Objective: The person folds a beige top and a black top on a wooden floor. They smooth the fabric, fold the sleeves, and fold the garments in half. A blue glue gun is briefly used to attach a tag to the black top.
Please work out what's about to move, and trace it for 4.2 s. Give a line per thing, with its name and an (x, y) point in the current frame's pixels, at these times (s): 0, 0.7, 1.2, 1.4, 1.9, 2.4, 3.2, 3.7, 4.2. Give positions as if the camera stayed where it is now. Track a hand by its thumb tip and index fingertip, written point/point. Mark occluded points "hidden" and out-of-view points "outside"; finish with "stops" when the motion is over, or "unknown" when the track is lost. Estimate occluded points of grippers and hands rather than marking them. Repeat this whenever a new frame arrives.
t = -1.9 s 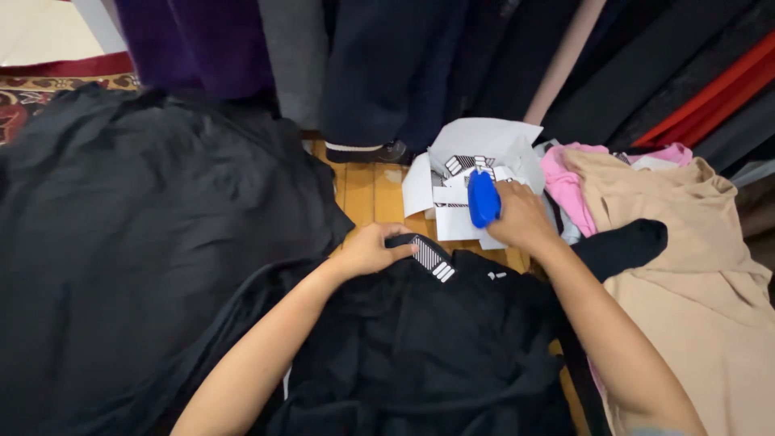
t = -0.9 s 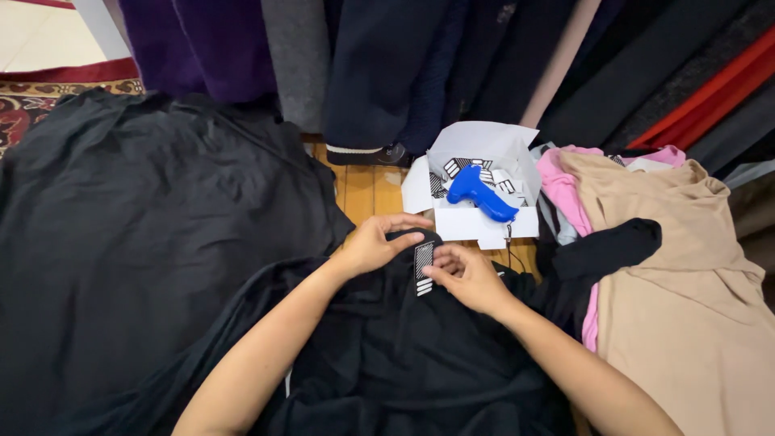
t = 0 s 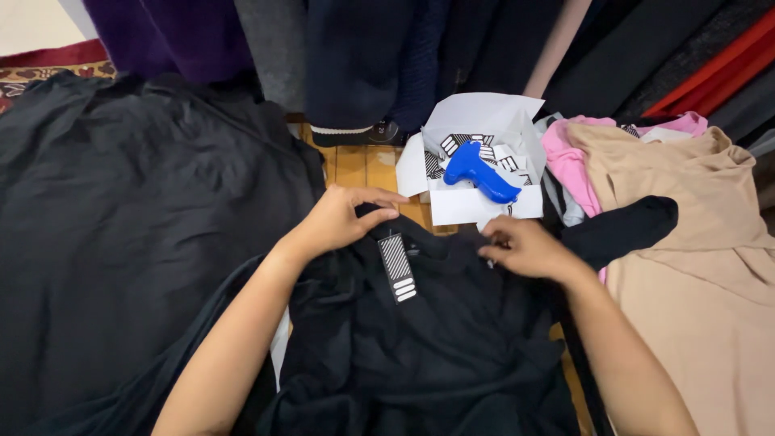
black long-sleeve top with striped tag: (421, 339) (417, 297) (405, 315) (410, 324) (409, 327) (397, 328) (377, 316) (384, 320) (413, 289)
left hand: (398, 216)/(408, 198) (316, 159)/(316, 156) (231, 171)/(230, 178) (397, 224)/(393, 189) (399, 222)/(397, 222) (376, 232)/(378, 228) (314, 188)/(308, 181) (375, 214)/(360, 204) (482, 142)/(478, 135)
right hand: (489, 253)/(485, 238) (541, 199)/(542, 195) (508, 217)/(505, 208) (481, 227)/(474, 218) (507, 239)/(500, 232) (515, 223)/(510, 218) (707, 168)/(686, 170) (704, 217)/(723, 193) outside

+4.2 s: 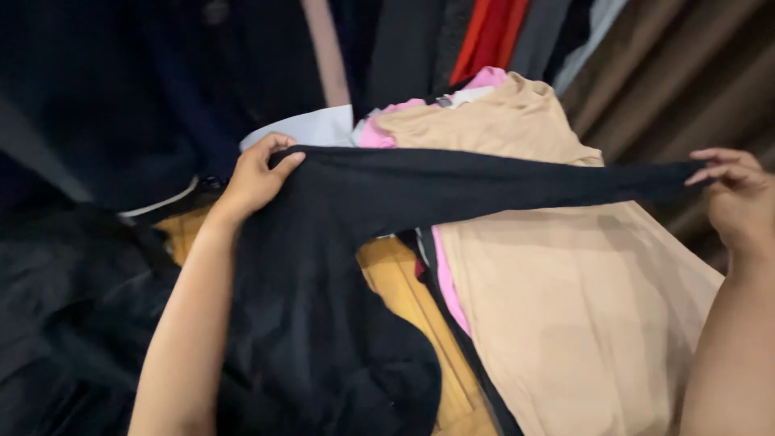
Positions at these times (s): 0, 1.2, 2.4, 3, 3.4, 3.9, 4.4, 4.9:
black long-sleeve top with striped tag: (291, 315) (353, 303) (325, 291) (296, 313) (323, 288) (338, 272) (307, 314) (311, 311)
left hand: (301, 157)/(296, 152) (405, 143)/(405, 132) (141, 265)/(134, 262) (112, 341)/(103, 330) outside outside outside (213, 424)/(228, 383)
right hand: (707, 188)/(682, 179) (652, 209)/(671, 199) (252, 353)/(251, 355) (135, 238)/(129, 229) (158, 209)/(165, 206) (164, 239)/(161, 229) (196, 260)/(191, 250) (407, 384)/(389, 339)

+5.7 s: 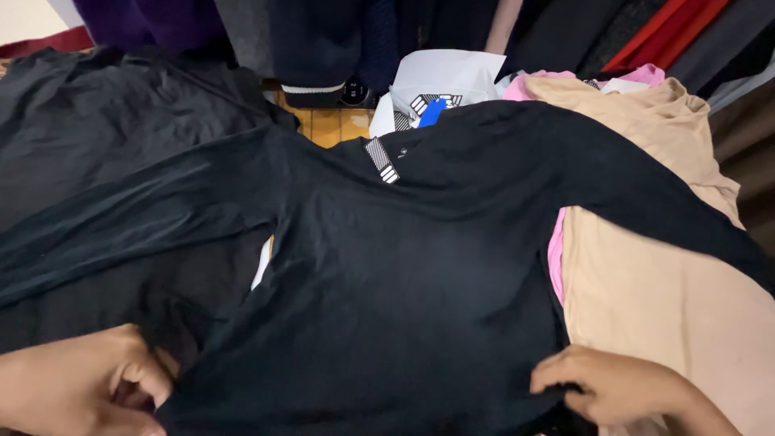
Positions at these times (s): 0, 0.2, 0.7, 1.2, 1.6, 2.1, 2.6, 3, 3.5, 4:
black long-sleeve top with striped tag: (406, 272) (406, 271) (418, 259) (383, 234) (413, 228) (418, 238) (390, 244) (412, 245) (415, 255) (422, 261)
left hand: outside/(122, 419) (198, 385)/(156, 384) (432, 217)/(432, 208) (593, 212)/(608, 207) (625, 225)/(626, 207) (591, 150)/(596, 140) (551, 165)/(563, 152) (547, 122)/(551, 125) (508, 171)/(499, 168) (516, 113)/(506, 126)
right hand: (577, 387)/(534, 394) (560, 348)/(519, 350) (581, 240)/(576, 228) (721, 283)/(732, 258) outside (619, 200)/(656, 175) (649, 204)/(650, 210) (690, 156)/(694, 156) (681, 134)/(688, 128) (529, 177)/(559, 131)

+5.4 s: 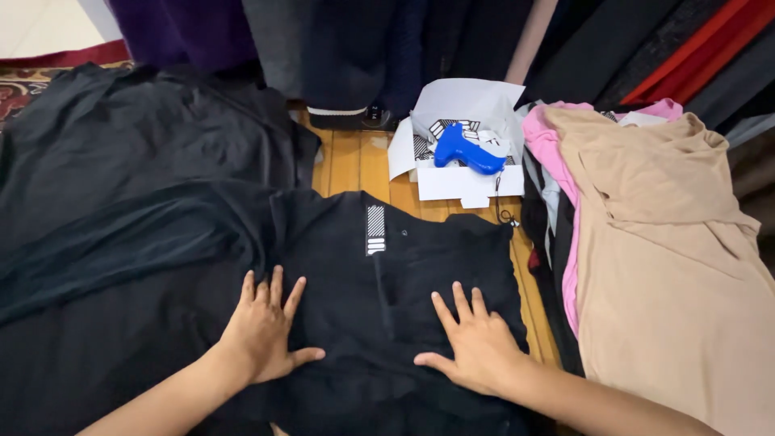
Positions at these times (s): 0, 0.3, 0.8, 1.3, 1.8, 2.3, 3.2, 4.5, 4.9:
black long-sleeve top with striped tag: (381, 315) (389, 317) (400, 302) (392, 319) (393, 318) (395, 299) (404, 282) (394, 283) (399, 274)
left hand: (325, 353)/(304, 277) (356, 265)/(342, 224) (348, 308)/(337, 293) (260, 401)/(281, 389) (270, 409)/(279, 366) (270, 291)/(280, 266) (303, 239)/(311, 189) (284, 163)/(282, 157) (264, 179)/(255, 163)
right hand: (416, 351)/(436, 291) (424, 296)/(439, 249) (461, 321)/(463, 300) (482, 393)/(471, 387) (522, 375)/(510, 372) (479, 394)/(477, 351) (500, 241)/(504, 208) (388, 243)/(387, 216) (408, 207)/(407, 190)

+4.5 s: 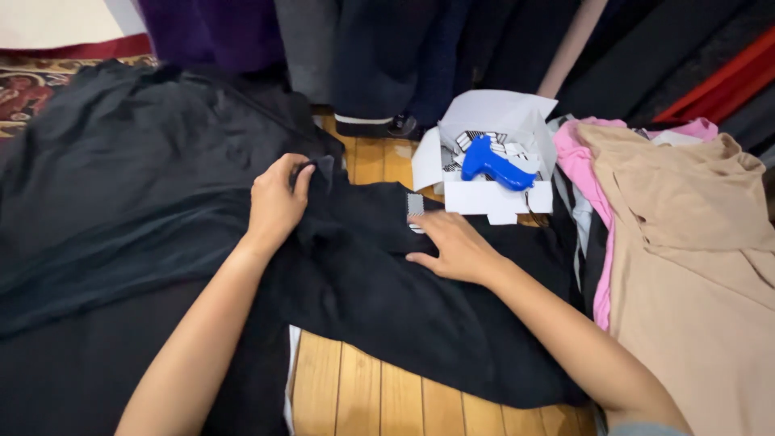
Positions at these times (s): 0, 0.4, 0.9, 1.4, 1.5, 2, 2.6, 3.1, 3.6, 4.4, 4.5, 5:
black long-sleeve top with striped tag: (418, 297) (421, 287) (427, 282) (407, 313) (389, 324) (429, 291) (435, 304) (705, 283) (659, 209) (706, 222) (717, 221) (615, 212)
left hand: (310, 169)/(307, 163) (287, 184)/(278, 167) (37, 291)/(10, 279) (248, 231)/(254, 220) (352, 223)/(360, 204) (353, 232)/(306, 193) (349, 236)/(343, 213) (560, 198)/(548, 167) (584, 169)/(542, 126) (729, 176)/(747, 126) (697, 160)/(727, 131) (446, 183)/(446, 156)
right hand: (413, 255)/(412, 227) (433, 219)/(433, 201) (265, 251)/(259, 236) (279, 270)/(271, 191) (347, 229)/(348, 171) (531, 276)/(557, 258) (509, 279)/(522, 247) outside (727, 178)/(769, 155) (746, 151)/(747, 137) (765, 144)/(762, 133) (626, 178)/(623, 156)

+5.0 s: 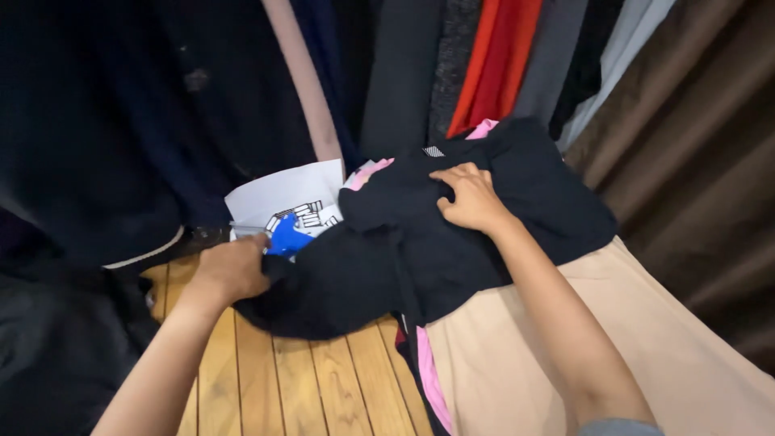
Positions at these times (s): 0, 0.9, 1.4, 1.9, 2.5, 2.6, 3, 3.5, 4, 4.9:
black long-sleeve top with striped tag: (442, 236) (462, 227) (456, 235) (501, 289) (504, 307) (508, 304) (519, 313) (534, 335) (507, 290) (483, 307)
left hand: (269, 273)/(269, 243) (360, 193)/(346, 192) (459, 218)/(452, 217) outside outside outside outside (452, 277)/(456, 252) (268, 319)/(268, 298) (329, 311)/(320, 295)
right hand: (442, 200)/(433, 180) (445, 206)/(442, 204) (491, 222)/(483, 205) (774, 401)/(752, 378) (705, 329)/(714, 343) (702, 325)/(712, 317) outside (495, 251)/(492, 241) (291, 331)/(297, 304) (348, 196)/(347, 189)

